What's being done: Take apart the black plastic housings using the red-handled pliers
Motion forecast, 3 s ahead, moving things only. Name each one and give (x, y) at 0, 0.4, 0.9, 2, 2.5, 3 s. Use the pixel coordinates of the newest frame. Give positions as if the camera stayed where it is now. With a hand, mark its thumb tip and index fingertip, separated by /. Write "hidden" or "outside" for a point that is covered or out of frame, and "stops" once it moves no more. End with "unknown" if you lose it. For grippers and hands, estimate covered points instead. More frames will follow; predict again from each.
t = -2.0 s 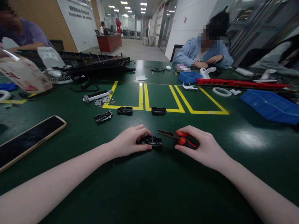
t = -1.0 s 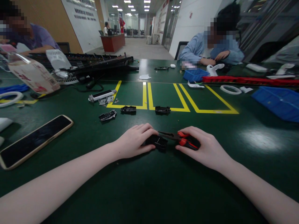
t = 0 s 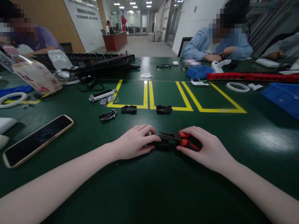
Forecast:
red-handled needle-nose pliers: (182, 140) (182, 140) (185, 137) (193, 136) (149, 153) (137, 138)
black plastic housing: (159, 144) (160, 143) (159, 143) (166, 113) stops
left hand: (151, 146)/(159, 140) (151, 147)/(155, 141) (154, 145)/(158, 134) (180, 132)/(178, 128) outside/(217, 219) (164, 201)/(172, 202)
right hand: (179, 146)/(179, 134) (179, 146)/(179, 134) (181, 144)/(181, 132) (186, 144)/(188, 127) (144, 169)/(143, 158) (138, 145)/(133, 144)

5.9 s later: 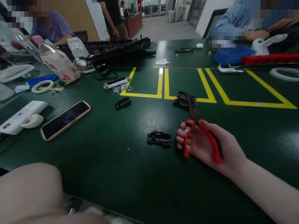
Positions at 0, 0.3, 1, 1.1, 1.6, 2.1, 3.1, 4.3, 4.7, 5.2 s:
red-handled needle-nose pliers: (196, 126) (205, 125) (194, 132) (196, 133) (187, 141) (186, 142) (188, 144) (191, 150) (192, 150) (189, 150)
black plastic housing: (159, 139) (159, 139) (157, 136) (156, 136) (156, 137) (155, 137) (158, 141) (157, 146) stops
right hand: (200, 120)/(185, 124) (210, 119)/(190, 124) (192, 138)/(188, 126) (190, 139)/(189, 128) (182, 148)/(184, 132) (183, 148)/(186, 138) (184, 149)/(187, 142) (188, 156)/(191, 149) (188, 156)/(191, 148) (186, 155)/(190, 148)

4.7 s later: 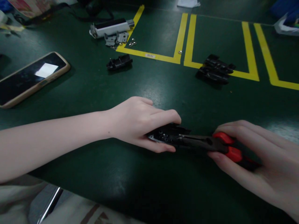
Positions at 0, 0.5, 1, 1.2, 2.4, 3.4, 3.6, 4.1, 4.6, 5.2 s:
red-handled needle-nose pliers: (223, 146) (219, 146) (223, 134) (226, 124) (259, 121) stops
black plastic housing: (168, 135) (169, 136) (166, 132) (167, 130) (158, 106) (162, 103) (174, 107) (180, 109) (184, 120) (183, 111)
left hand: (175, 150)/(175, 126) (175, 151)/(175, 126) (168, 136)/(172, 121) (163, 137)/(173, 118) (169, 113)/(173, 105) (169, 111)/(174, 97) (173, 111)/(178, 98) (180, 109)/(171, 103) (186, 123)/(191, 120) (186, 118)/(188, 122)
right hand: (210, 151)/(214, 140) (207, 149)/(212, 140) (212, 141)/(218, 127) (218, 130)/(224, 115) (178, 114)/(175, 114) (178, 106)/(180, 109) (197, 104)/(196, 107) (208, 125)/(192, 123) unknown

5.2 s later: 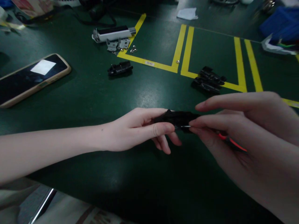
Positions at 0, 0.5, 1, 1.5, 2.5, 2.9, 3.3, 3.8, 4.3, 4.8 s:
red-handled needle-nose pliers: (224, 136) (224, 136) (224, 136) (224, 136) (224, 136) (224, 136) (224, 136) (218, 126) (227, 120) (197, 113)
black plastic housing: (178, 120) (173, 121) (170, 120) (175, 114) (160, 123) (161, 124) (164, 116) (162, 120) (163, 121) (160, 115)
left hand: (180, 127)/(182, 130) (180, 119)/(178, 134) (182, 115)/(175, 131) (176, 111)/(175, 123) (157, 130)/(172, 121) (156, 130)/(172, 122) (158, 107)/(160, 109) (159, 106)/(164, 101) (159, 118)/(161, 116) (158, 111)/(156, 110)
right hand: (200, 128)/(197, 125) (189, 132)/(178, 128) (179, 130)/(172, 130) (183, 122)/(175, 104) (175, 129)/(168, 119) (177, 132)/(167, 122) (185, 116)/(179, 103) (211, 139)/(216, 115) (219, 125)/(219, 111) (187, 122)/(195, 105)

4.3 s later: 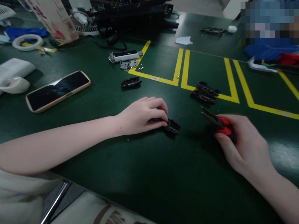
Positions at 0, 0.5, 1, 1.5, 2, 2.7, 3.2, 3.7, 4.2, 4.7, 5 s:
red-handled needle-nose pliers: (221, 125) (195, 119) (200, 122) (200, 123) (200, 126) (198, 126) (200, 125) (195, 126) stops
black plastic housing: (168, 126) (165, 121) (166, 121) (165, 122) (160, 120) (162, 121) (160, 126) (158, 124) stops
left hand: (164, 123)/(166, 122) (163, 118)/(162, 117) (163, 121)/(164, 121) (164, 122)/(165, 121) (164, 133)/(167, 110) (163, 139)/(171, 100) (165, 139)/(160, 119) (164, 135)/(160, 119) (164, 135)/(161, 119) (164, 133)/(163, 119) (163, 132)/(162, 119)
right hand: (216, 131)/(215, 119) (188, 127)/(194, 113) (190, 128)/(195, 116) (189, 130)/(197, 116) (189, 132)/(195, 120) (189, 131)/(193, 119) (192, 130)/(195, 120) (190, 129)/(192, 121) (188, 130)/(193, 122) (187, 129)/(190, 121) (189, 128)/(192, 124)

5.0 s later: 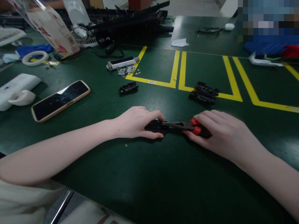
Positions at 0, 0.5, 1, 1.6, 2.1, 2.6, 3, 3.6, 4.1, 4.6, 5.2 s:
black plastic housing: (156, 126) (156, 126) (156, 127) (156, 127) (159, 123) (161, 123) stops
left hand: (162, 136)/(160, 122) (162, 136)/(161, 122) (162, 137)/(162, 122) (162, 137)/(161, 122) (165, 133)/(164, 118) (167, 133)/(166, 120) (168, 133)/(166, 119) (167, 133)/(168, 121) (168, 134)/(167, 121) (169, 133)/(168, 120) (168, 131)/(168, 120)
right hand: (188, 131)/(192, 126) (187, 134)/(193, 129) (186, 133)/(193, 127) (186, 137)/(193, 125) (194, 122)/(193, 119) (201, 118)/(196, 118) (200, 118)/(195, 119) (203, 119)/(195, 112) (202, 119)/(197, 118) (204, 118)/(195, 108) (203, 118)/(196, 116)

